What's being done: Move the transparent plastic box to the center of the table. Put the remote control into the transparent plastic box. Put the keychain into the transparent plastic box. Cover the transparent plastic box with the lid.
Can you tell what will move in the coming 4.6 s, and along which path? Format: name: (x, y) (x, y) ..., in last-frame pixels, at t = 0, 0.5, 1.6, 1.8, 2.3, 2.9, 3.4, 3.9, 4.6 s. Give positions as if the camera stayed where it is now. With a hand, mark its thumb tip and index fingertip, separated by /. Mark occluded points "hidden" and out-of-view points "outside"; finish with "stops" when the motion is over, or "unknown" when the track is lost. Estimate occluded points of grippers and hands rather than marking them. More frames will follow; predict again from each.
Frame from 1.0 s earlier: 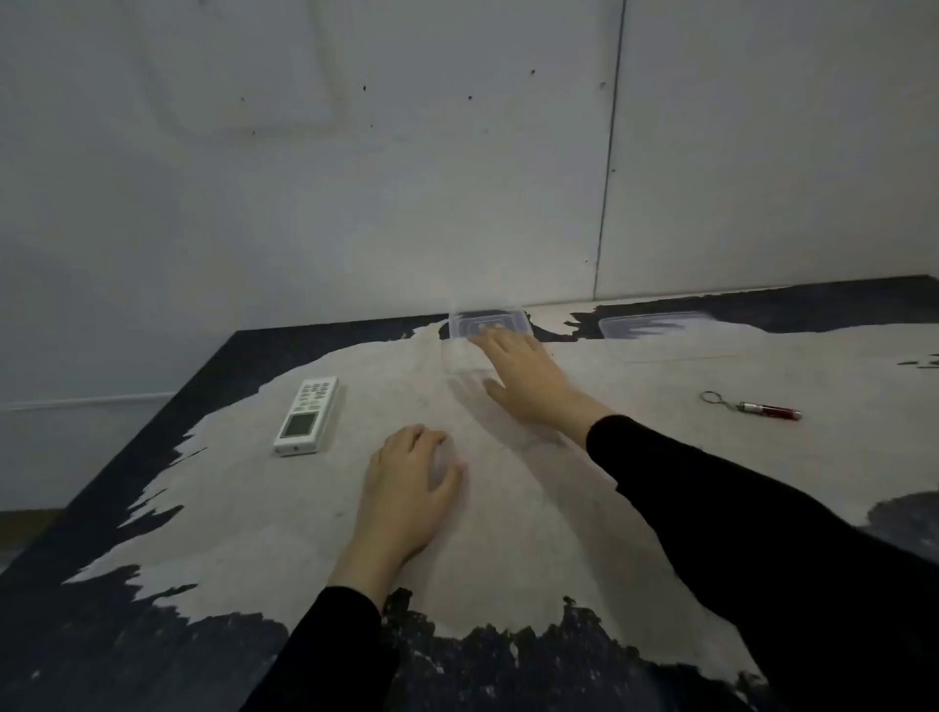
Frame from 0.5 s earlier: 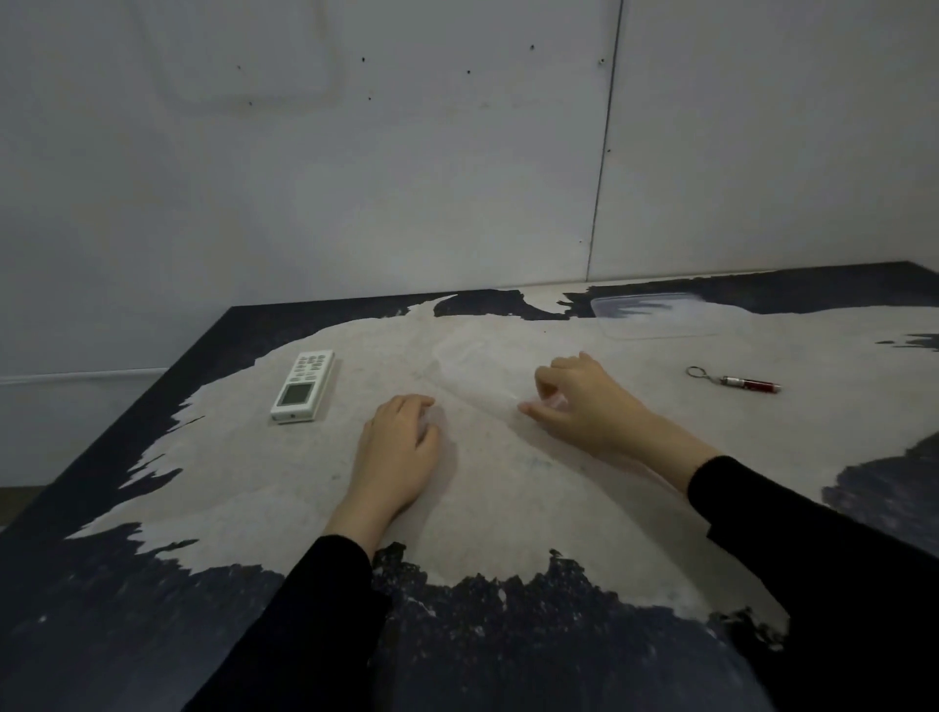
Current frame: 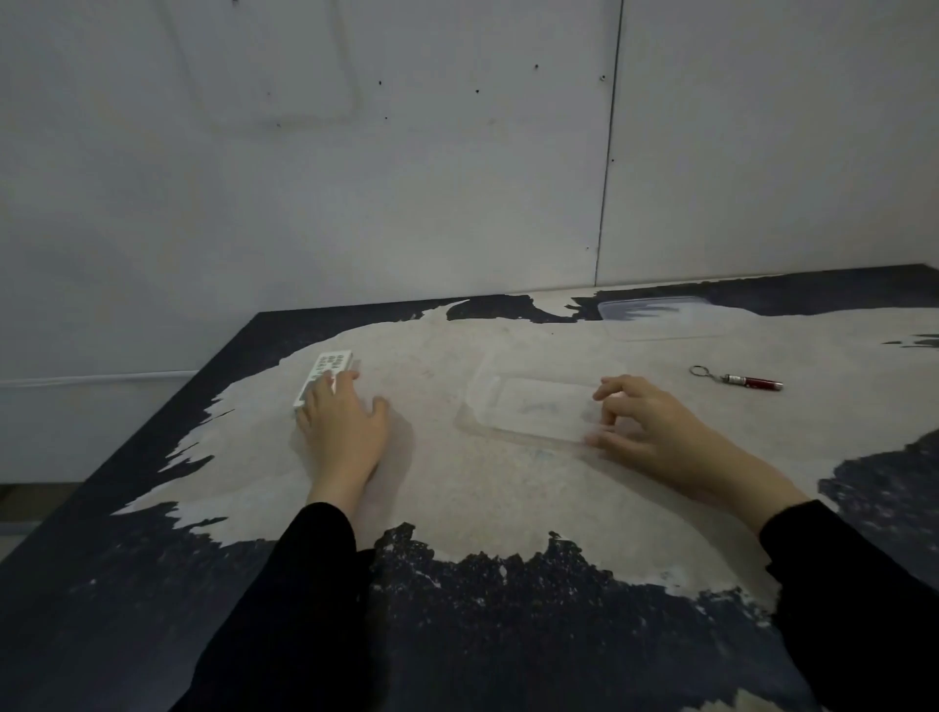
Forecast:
transparent plastic box: (540, 404) (547, 399) (569, 405) stops
white remote control: (323, 382) (332, 382) (556, 384) stops
red and silver keychain: (741, 380) (741, 380) (741, 380) (741, 380) (724, 367) (586, 386) (561, 375) (568, 412) (568, 412)
left hand: (374, 399)/(354, 377) (321, 398)/(317, 385) (521, 376)/(518, 359) (510, 373)/(516, 376) (502, 371)/(518, 378) (531, 384)/(534, 386) (537, 397)/(541, 400) (536, 406)/(533, 404) (513, 388)/(517, 365)
right hand: (588, 440)/(610, 442) (599, 428)/(606, 434) (611, 417)/(614, 401) (629, 394)/(624, 384) (733, 370)/(733, 369) (596, 386)/(587, 378) (573, 372)/(570, 371) (584, 382)/(587, 386) (661, 319)/(649, 305)

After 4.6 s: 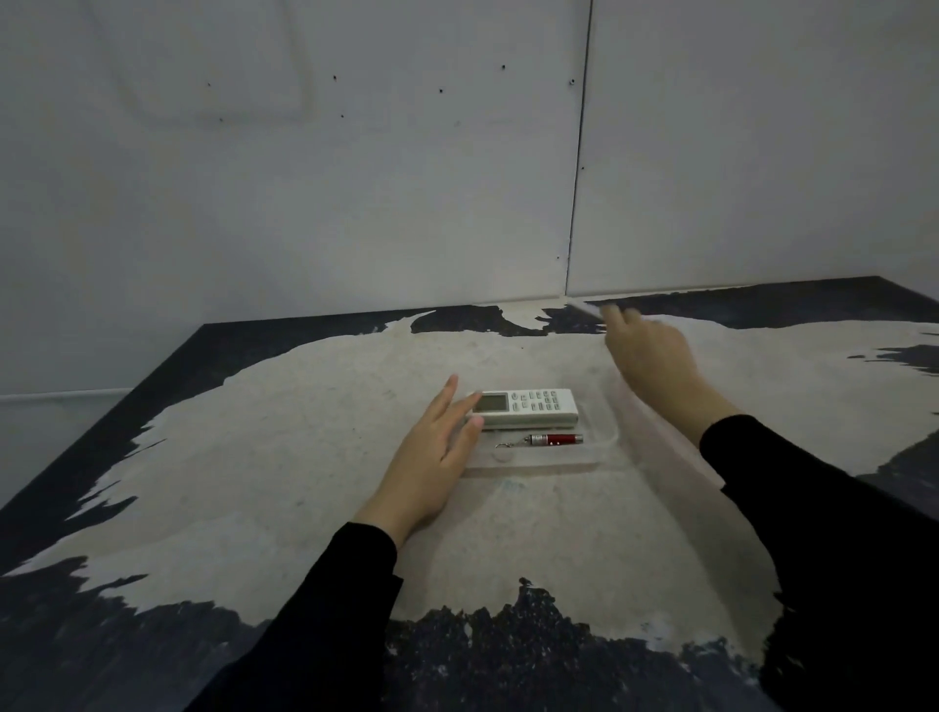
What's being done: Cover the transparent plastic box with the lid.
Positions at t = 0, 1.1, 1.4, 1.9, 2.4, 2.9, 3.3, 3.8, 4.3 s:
transparent plastic box: (536, 429) (524, 434) (522, 436) (514, 435) (517, 433) (525, 430) (530, 416) (537, 372) (534, 312)
white remote control: (522, 408) (522, 408) (522, 408) (522, 408) (522, 408) (526, 409) (528, 383) (531, 352) (531, 297)
red and silver keychain: (543, 439) (543, 439) (543, 439) (543, 439) (543, 439) (537, 438) (541, 415) (544, 389) (543, 323)
transparent plastic lid: (616, 319) (524, 411) (522, 412) (515, 413) (518, 410) (525, 403) (528, 395) (537, 350) (534, 297)
left hand: (479, 414)/(483, 387) (494, 430)/(478, 388) (490, 428)/(476, 392) (483, 420)/(469, 399) (508, 418)/(492, 380) (515, 398)/(508, 370) (523, 410)/(505, 423) (531, 408)/(524, 379) (523, 342)/(523, 311)
right hand: (633, 336)/(620, 320) (552, 433)/(578, 381) (555, 434)/(571, 386) (560, 422)/(558, 384) (529, 411)/(535, 368) (532, 390)/(527, 374) (548, 420)/(547, 427) (545, 400)/(553, 379) (533, 339)/(547, 312)

